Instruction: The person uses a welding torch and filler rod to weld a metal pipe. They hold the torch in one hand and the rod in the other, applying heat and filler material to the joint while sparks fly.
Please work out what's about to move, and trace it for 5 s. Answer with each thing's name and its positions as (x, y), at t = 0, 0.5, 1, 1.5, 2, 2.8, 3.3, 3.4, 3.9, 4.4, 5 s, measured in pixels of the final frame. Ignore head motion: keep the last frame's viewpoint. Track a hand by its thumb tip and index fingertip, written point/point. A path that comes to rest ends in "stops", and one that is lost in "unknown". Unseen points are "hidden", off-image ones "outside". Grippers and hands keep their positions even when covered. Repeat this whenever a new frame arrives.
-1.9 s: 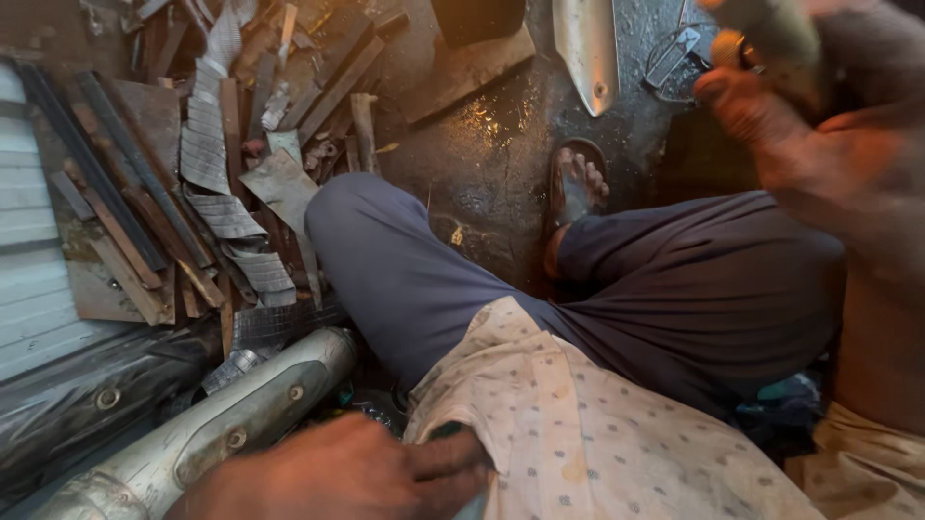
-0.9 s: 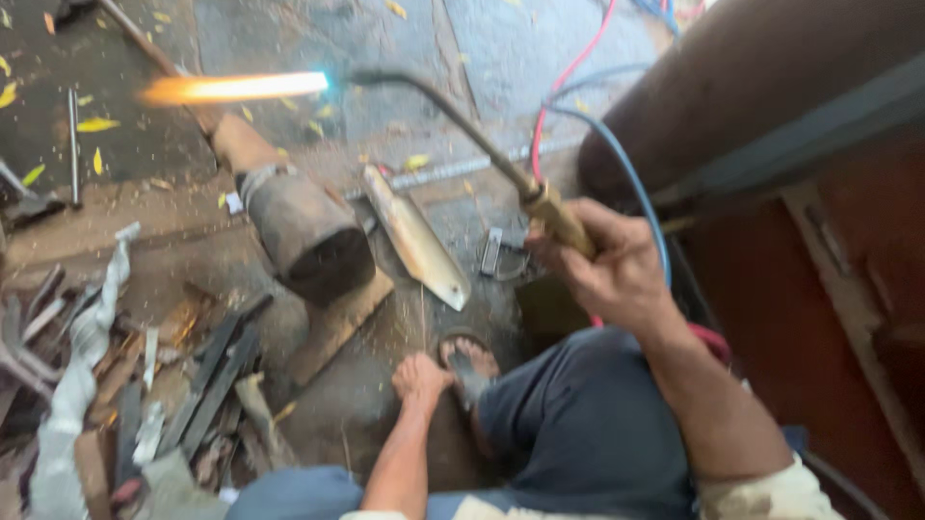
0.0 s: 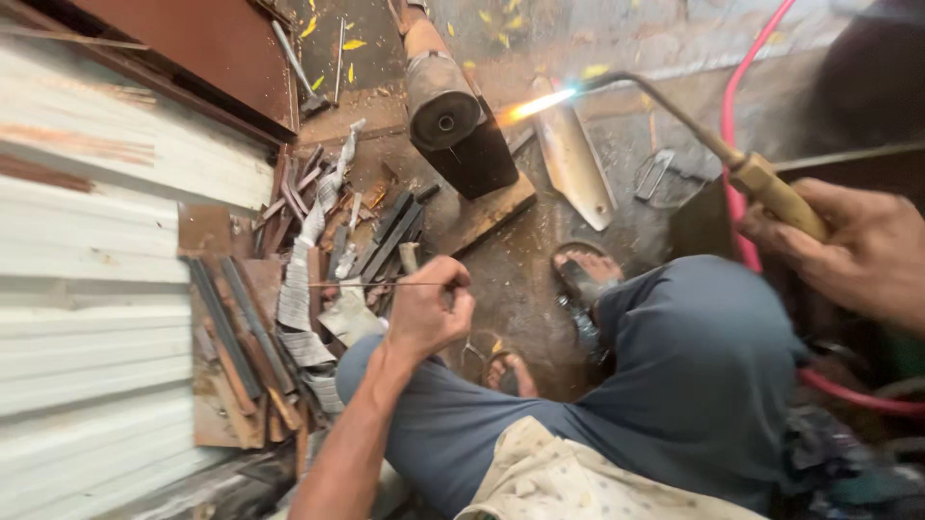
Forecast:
brass welding torch: (753, 176) (639, 188) (640, 215) (657, 238) (642, 219) (639, 220) (622, 201) (625, 200) (644, 209) (655, 194) (664, 188)
thin copper filler rod: (390, 285) (332, 155) (365, 144) (374, 148) (374, 153) (377, 153) (379, 151) (379, 151) (377, 152) (379, 162) (382, 151)
left hand: (461, 283)/(464, 274) (366, 136)/(322, 146) (396, 129)/(364, 128) (402, 131)/(374, 126) (401, 132)/(375, 128) (404, 134)/(378, 127) (402, 134)/(375, 127) (401, 134)/(376, 128) (402, 132)/(379, 132) (409, 132)/(399, 135) (415, 123)/(396, 108)
right hand: (754, 230)/(756, 225) (648, 217)/(645, 204) (660, 238)/(644, 221) (663, 261)/(655, 247) (656, 242)/(656, 228) (646, 242)/(648, 217) (631, 220)/(630, 181) (633, 220)/(633, 180) (653, 233)/(642, 207) (652, 223)/(640, 202) (660, 222)/(646, 206)

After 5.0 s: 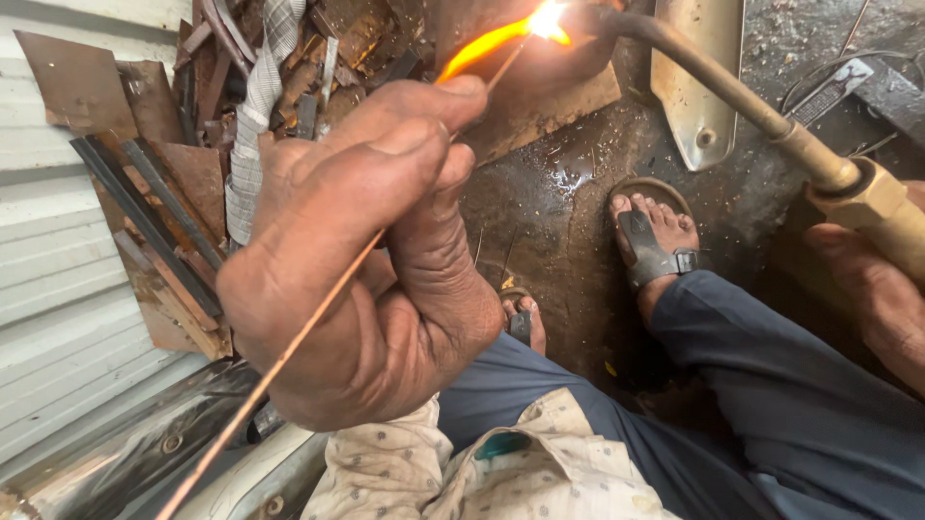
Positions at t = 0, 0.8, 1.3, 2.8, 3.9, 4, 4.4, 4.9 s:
brass welding torch: (866, 198) (836, 199) (837, 197) (824, 199) (829, 200) (830, 197) (817, 199) (822, 200)
thin copper filler rod: (351, 270) (350, 280) (344, 278) (354, 268) (371, 286) (360, 281) (345, 275) (343, 278)
left hand: (455, 144)/(400, 133) (448, 159)/(412, 163) (442, 157)/(415, 165) (453, 148)/(406, 157) (443, 175)/(415, 129) (432, 179)/(415, 135) (415, 188)/(409, 169) (409, 185)/(411, 163)
right hand: (826, 255)/(811, 212) (805, 232)/(806, 208) (815, 243)/(811, 202) (826, 264)/(802, 215) (810, 244)/(802, 206) (810, 248)/(792, 206) (817, 260)/(792, 218) (814, 252)/(789, 209)

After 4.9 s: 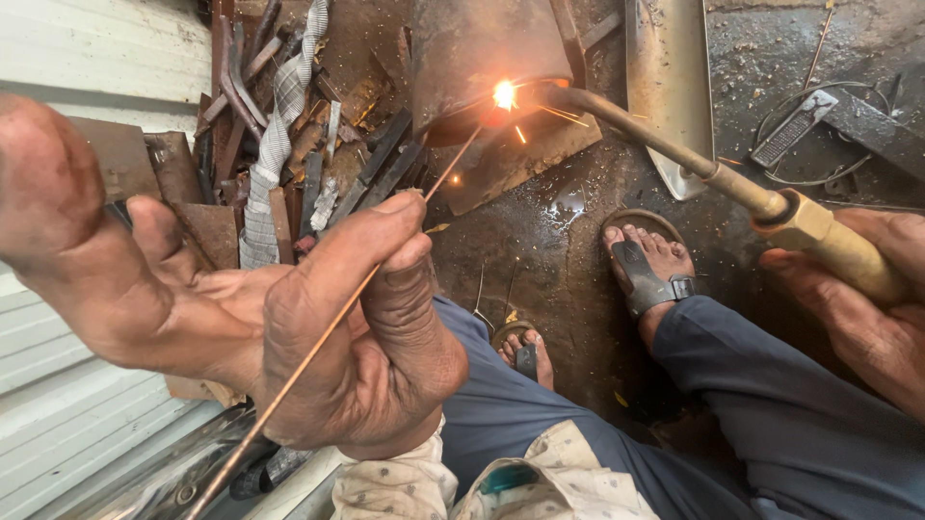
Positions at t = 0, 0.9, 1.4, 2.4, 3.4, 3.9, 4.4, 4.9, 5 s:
brass welding torch: (799, 222) (799, 221) (799, 224) (784, 225) stops
thin copper filler rod: (337, 321) (329, 317) (319, 316) (319, 309) (331, 314) (320, 295) (271, 305) (276, 308) (283, 309)
left hand: (393, 236)/(394, 217) (382, 250)/(391, 241) (377, 257)/(380, 252) (416, 210)/(405, 205) (417, 192)/(400, 185) (317, 291)/(286, 275) (277, 338)/(273, 285) (288, 286)/(198, 300) (291, 281)/(209, 308)
right hand: (798, 272)/(770, 232) (802, 241)/(764, 240) (792, 266)/(759, 261) (792, 275)/(762, 260) (813, 261)/(767, 253) (792, 274)/(764, 255) (801, 266)/(755, 254) (783, 273)/(759, 254) (775, 265)/(765, 247)

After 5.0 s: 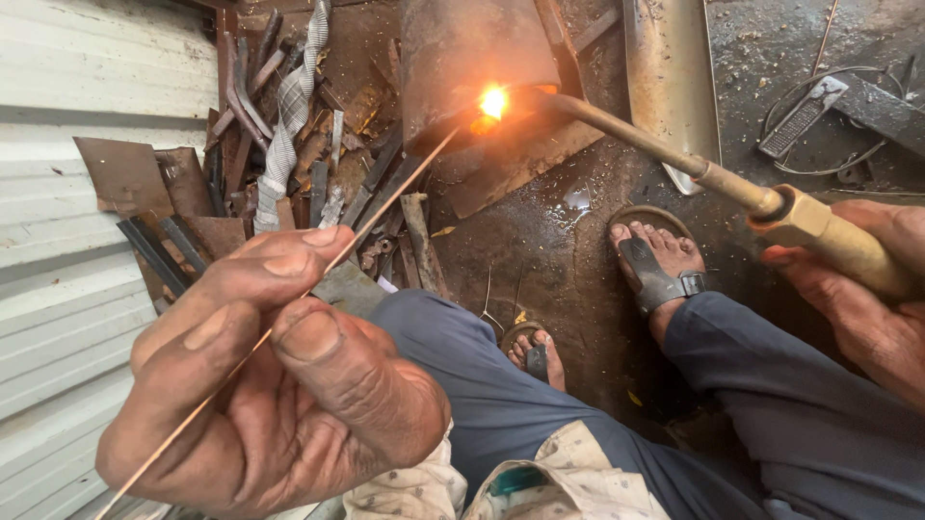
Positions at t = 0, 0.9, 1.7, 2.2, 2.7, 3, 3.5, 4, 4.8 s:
thin copper filler rod: (277, 324) (248, 315) (236, 315) (243, 317) (251, 322) (272, 319) (281, 318) (282, 325) (291, 330)
left hand: (283, 296)/(206, 325) (315, 239)/(267, 252) (328, 223)/(279, 233) (348, 215)/(299, 231) (346, 222)/(295, 233) (301, 269)/(237, 279) (277, 321)/(194, 324) (276, 371)/(279, 323) (230, 395)/(203, 386)
right hand: (785, 258)/(774, 239) (793, 266)/(773, 244) (788, 271)/(769, 250) (796, 270)/(774, 245) (800, 275)/(777, 251) (799, 274)/(775, 250) (803, 271)/(773, 248) (796, 275)/(769, 250) (785, 274)/(772, 245)

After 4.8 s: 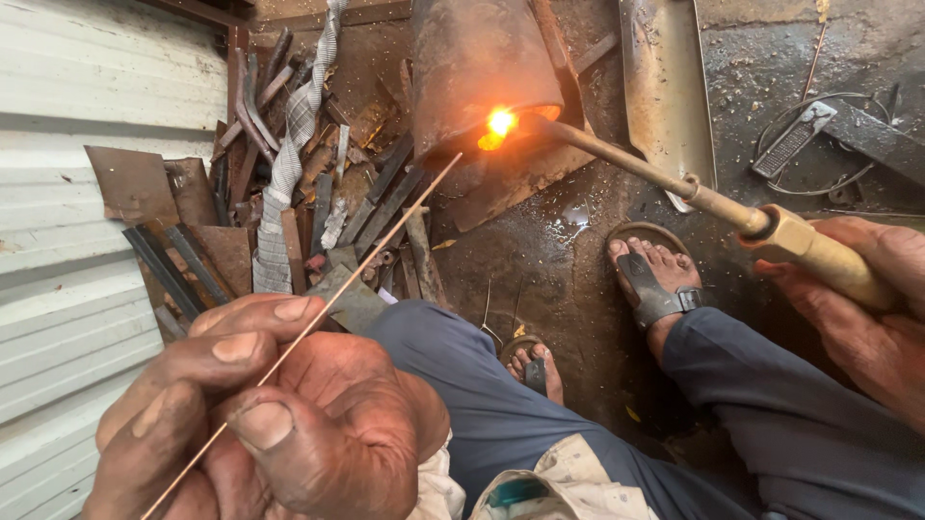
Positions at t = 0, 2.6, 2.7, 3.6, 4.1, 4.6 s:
brass welding torch: (783, 234) outside outside (517, 415) (507, 346) (561, 325)
thin copper filler rod: (302, 335) (655, 382) (642, 384) (513, 409) (434, 425) (486, 381)
left hand: (244, 396)/(215, 388) (620, 332)/(607, 325) (599, 345)/(588, 339) (544, 379)/(545, 321) (492, 354)/(497, 347) (552, 319)/(559, 311)
right hand: (780, 291)/(767, 262) outside outside outside outside unknown

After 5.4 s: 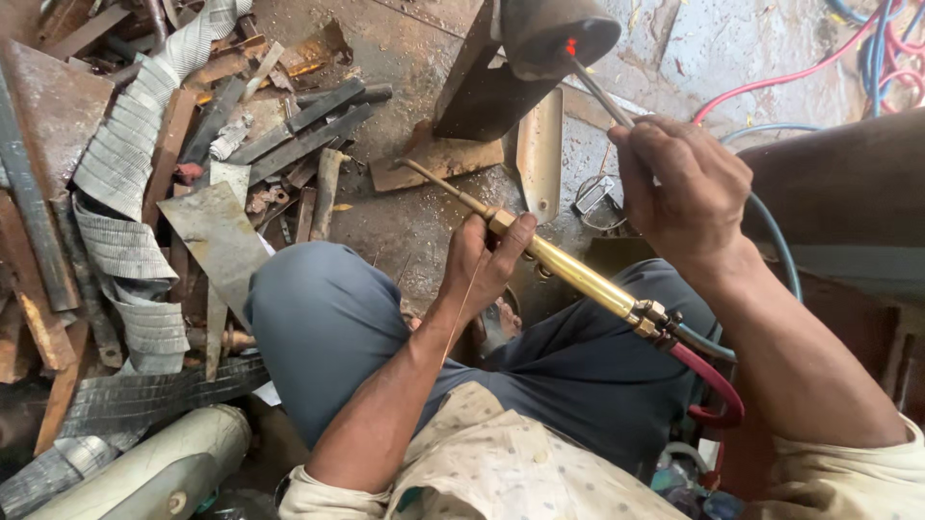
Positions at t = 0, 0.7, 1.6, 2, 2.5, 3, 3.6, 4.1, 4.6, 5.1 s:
brass welding torch: (523, 237) (524, 235) (519, 234) (516, 235) (514, 232) (513, 233) (511, 231) (513, 229) (516, 231) (670, 240)
thin copper filler rod: (471, 286) (467, 283) (459, 281) (457, 279) (450, 281) (448, 278) (443, 278) (446, 270) (451, 273) (582, 321)
short steel rod tool: (607, 101) (576, 82) (576, 103) (572, 104) (571, 104) (567, 95) (564, 99) (615, 201) (550, 248) (483, 297)
left hand: (531, 221)/(520, 237) (530, 220)/(518, 236) (527, 217)/(514, 229) (527, 219)/(514, 236) (524, 218)/(512, 231) (523, 216)/(513, 231) (523, 213)/(512, 225) (524, 211)/(514, 227) (528, 205)/(518, 224) (694, 251)/(669, 247)
right hand: (614, 132)/(632, 139) (578, 141)/(578, 108) (564, 157)/(555, 128) (557, 163)/(550, 135) (553, 164)/(549, 133) (546, 144)/(549, 131) (541, 148)/(543, 131) (615, 234)/(604, 224) (550, 243)/(536, 223) (692, 302)/(695, 300)

